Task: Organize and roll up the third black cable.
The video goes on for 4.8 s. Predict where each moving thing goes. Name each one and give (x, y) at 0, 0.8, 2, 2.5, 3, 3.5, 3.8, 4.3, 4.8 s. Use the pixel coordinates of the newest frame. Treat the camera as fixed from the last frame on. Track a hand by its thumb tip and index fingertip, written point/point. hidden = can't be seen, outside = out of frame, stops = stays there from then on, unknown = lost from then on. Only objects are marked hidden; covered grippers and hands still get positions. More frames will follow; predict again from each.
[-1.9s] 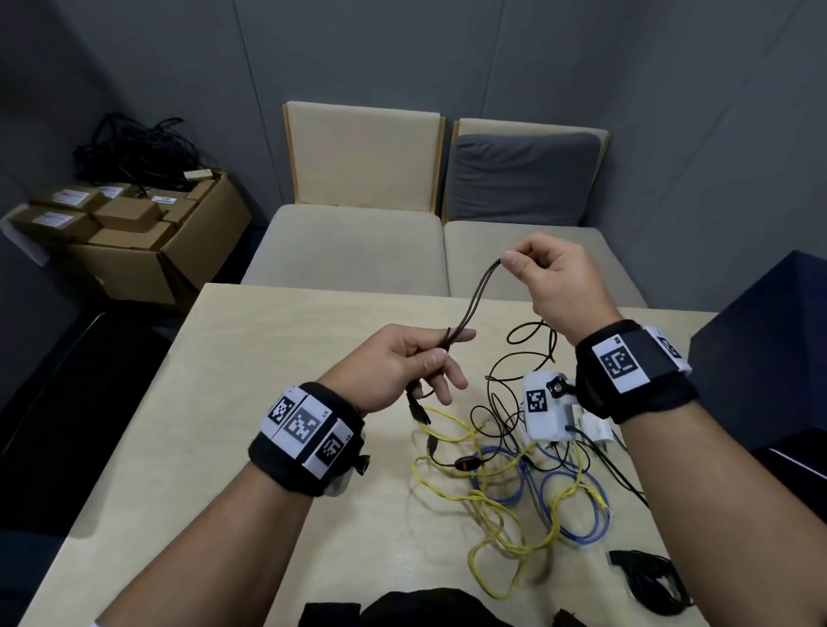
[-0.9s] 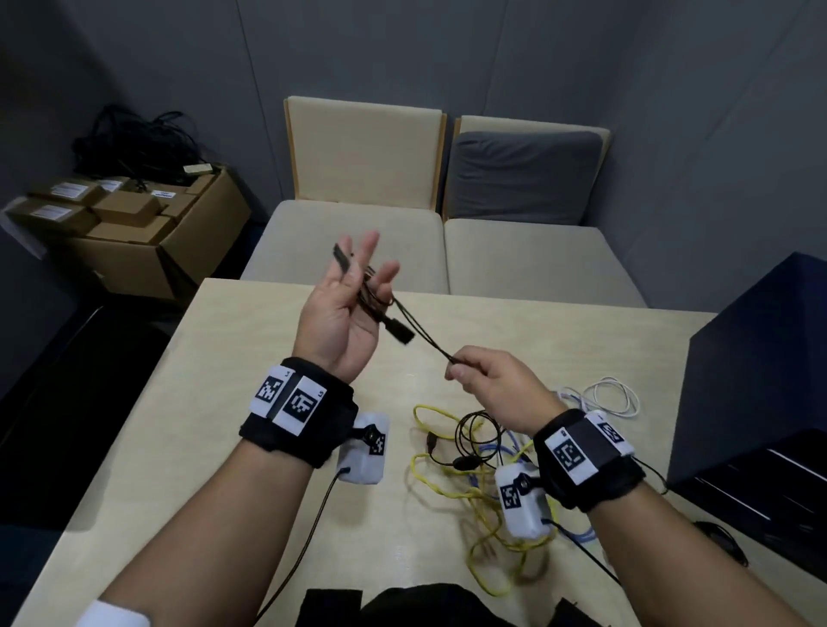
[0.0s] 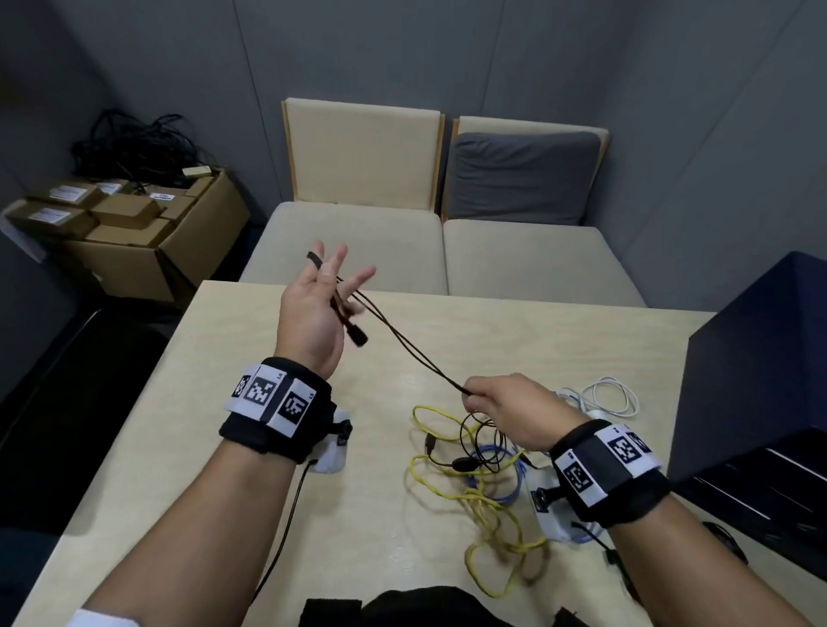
black cable with red switch: (407, 345) (473, 304) (380, 329) (469, 289) (437, 304) (371, 283) (373, 296) (447, 308) (409, 285)
left hand: (326, 266)/(317, 247) (447, 324)/(471, 340) (298, 258)/(269, 239) (416, 315)/(437, 317) (415, 274)/(465, 271) (349, 244)/(347, 216) (362, 270)/(340, 240) (438, 295)/(460, 327) (393, 257)/(420, 230)
right hand: (467, 397)/(474, 412) (496, 259)/(514, 272) (473, 382)/(469, 397) (528, 242)/(519, 251) (506, 242)/(522, 279) (446, 347)/(443, 365) (419, 382)/(420, 399) (464, 292)/(472, 303) (473, 296)/(468, 322)

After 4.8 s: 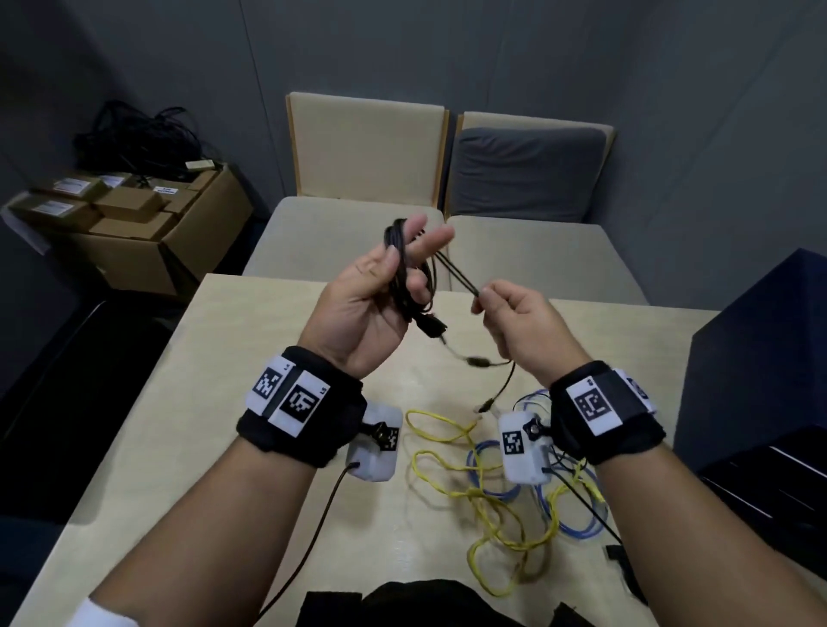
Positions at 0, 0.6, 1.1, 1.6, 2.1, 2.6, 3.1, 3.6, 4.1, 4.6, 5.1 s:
black cable with red switch: (413, 278) (396, 290) (449, 329) (426, 308) (394, 308) (391, 304) (423, 351) (450, 363) (448, 337) (453, 334) (445, 336)
left hand: (398, 249)/(426, 223) (408, 308)/(409, 268) (439, 313)/(463, 326) (409, 277)/(431, 276) (392, 278)/(408, 267) (388, 279)/(398, 270) (442, 312)/(445, 344) (470, 356)/(458, 356) (448, 323)/(447, 293) (449, 329)/(461, 301) (418, 329)/(441, 295)
right hand: (478, 290)/(472, 316) (447, 356)/(442, 364) (477, 283)/(487, 300) (460, 309)/(446, 331) (433, 358)/(422, 332) (422, 357)/(417, 345) (428, 343)/(435, 343) (439, 328)/(445, 323) (477, 310)/(470, 312) (492, 306)/(488, 296) (487, 298)/(492, 303)

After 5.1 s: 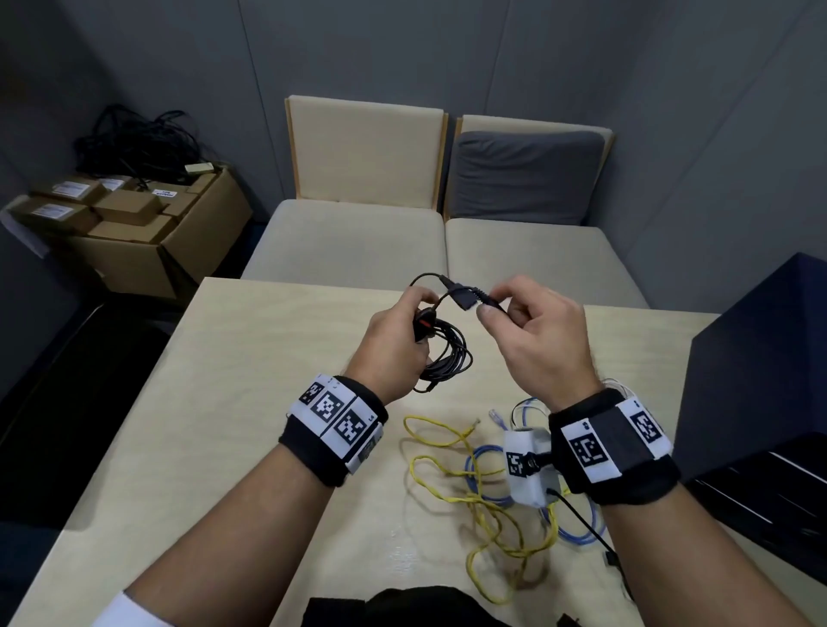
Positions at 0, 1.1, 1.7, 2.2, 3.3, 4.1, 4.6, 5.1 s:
black cable with red switch: (442, 341) (446, 331) (436, 339) (432, 354) (442, 337) (454, 378) (425, 341) (444, 338)
left hand: (415, 335)/(439, 300) (433, 327)/(450, 306) (424, 341)/(447, 329) (431, 348)/(448, 324) (431, 326)/(437, 306) (462, 370)/(482, 347) (416, 332)/(416, 315) (443, 341)/(445, 316)
right hand: (484, 304)/(489, 309) (456, 326)/(443, 321) (444, 342)/(432, 346) (437, 365)/(437, 367) (492, 302)/(481, 313) (446, 355)/(431, 347) (476, 357)/(474, 358) (437, 353)/(444, 350)

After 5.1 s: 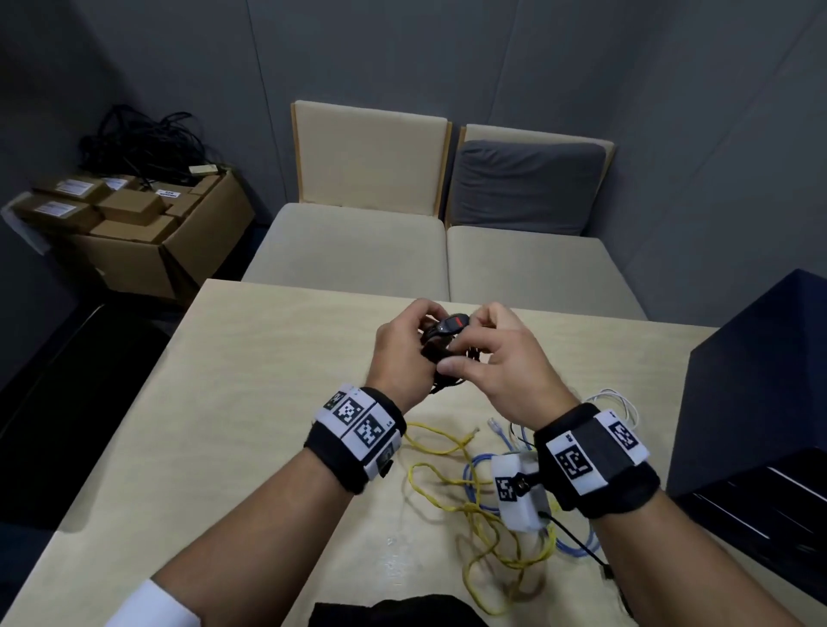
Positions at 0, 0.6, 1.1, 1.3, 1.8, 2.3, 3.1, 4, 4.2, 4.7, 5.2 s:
black cable with red switch: (447, 346) (460, 347) (464, 349) (466, 350) (464, 358) (465, 352) (460, 348) (462, 369) (464, 374) (472, 382) (474, 379)
left hand: (446, 349)/(448, 324) (451, 355)/(463, 320) (460, 333)/(467, 313) (467, 339)/(470, 315) (453, 340)/(456, 325) (456, 331)/(453, 314) (445, 335)/(455, 316) (456, 346)/(460, 334) (469, 360)/(463, 338) (462, 376)/(466, 344) (467, 369)/(470, 348)
right hand: (440, 361)/(447, 358) (449, 348)/(485, 361) (455, 349)/(490, 357) (459, 352)/(497, 349) (464, 345)/(470, 330) (477, 342)/(460, 328) (485, 344)/(475, 340) (477, 353)/(481, 343) (472, 342)/(479, 325) (471, 364)/(477, 349) (468, 355)/(483, 344)

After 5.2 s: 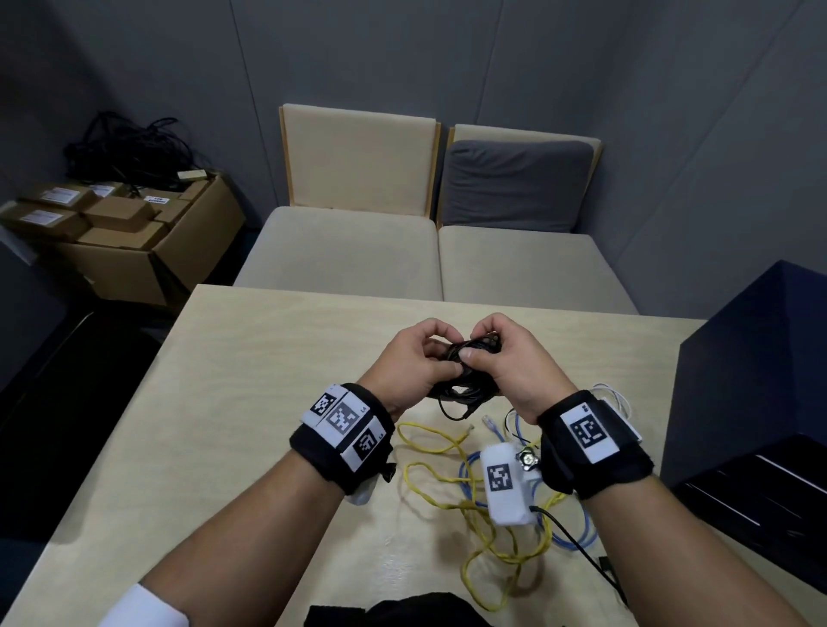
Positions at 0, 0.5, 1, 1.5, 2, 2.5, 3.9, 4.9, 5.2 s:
black cable with red switch: (465, 376) (467, 367) (460, 363) (467, 354) (461, 362) (466, 371) (685, 580) (748, 588) (708, 573)
coiled black cable: (717, 547) (717, 547) (717, 547) (717, 547) (717, 547) (717, 547) (717, 547) (682, 528) (652, 514)
left hand: (458, 366)/(460, 345) (463, 361)/(460, 344) (444, 356)/(447, 346) (449, 335)/(462, 318) (452, 347)/(455, 326) (447, 361)/(452, 345) (658, 552)/(663, 536) (694, 572)/(691, 554) (651, 597)/(637, 537)
right hand: (459, 353)/(473, 342) (455, 345)/(475, 337) (463, 357)/(475, 340) (474, 340)/(478, 329) (467, 335)/(469, 326) (478, 347)/(479, 338) (696, 561)/(700, 569) (756, 583)/(764, 596) (719, 567)/(726, 579)

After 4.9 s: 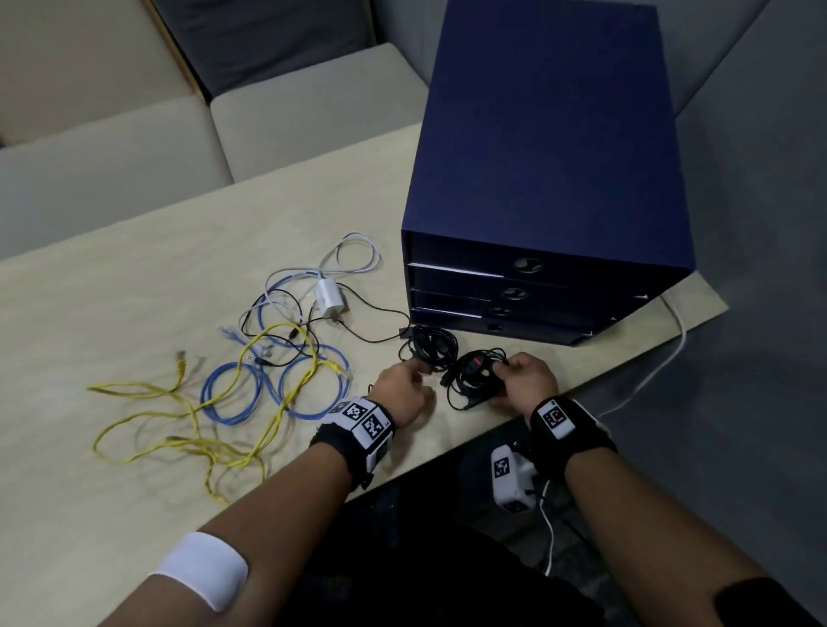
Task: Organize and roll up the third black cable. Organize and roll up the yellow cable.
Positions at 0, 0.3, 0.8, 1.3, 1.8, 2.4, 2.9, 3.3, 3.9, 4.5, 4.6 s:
black cable with red switch: (476, 376) (445, 379) (414, 391) (414, 391) (414, 391) hidden hidden hidden hidden hidden hidden
yellow cable: (213, 416) (213, 416) (213, 416) (213, 416) (217, 428) (58, 302) outside (30, 273) outside (55, 330) (59, 324)
coiled black cable: (432, 346) (407, 345) (407, 345) (407, 345) (407, 345) hidden hidden hidden hidden hidden hidden
left hand: (426, 386)/(432, 368) (392, 426)/(383, 377) (375, 407)/(368, 375) (193, 359)/(192, 342) (141, 469)/(145, 432) outside outside outside outside outside outside
right hand: (493, 365)/(497, 374) (464, 366)/(469, 374) (448, 364)/(459, 375) (342, 335)/(349, 344) (175, 448)/(192, 427) outside outside (60, 232)/(63, 252) outside outside (9, 188)/(45, 196)

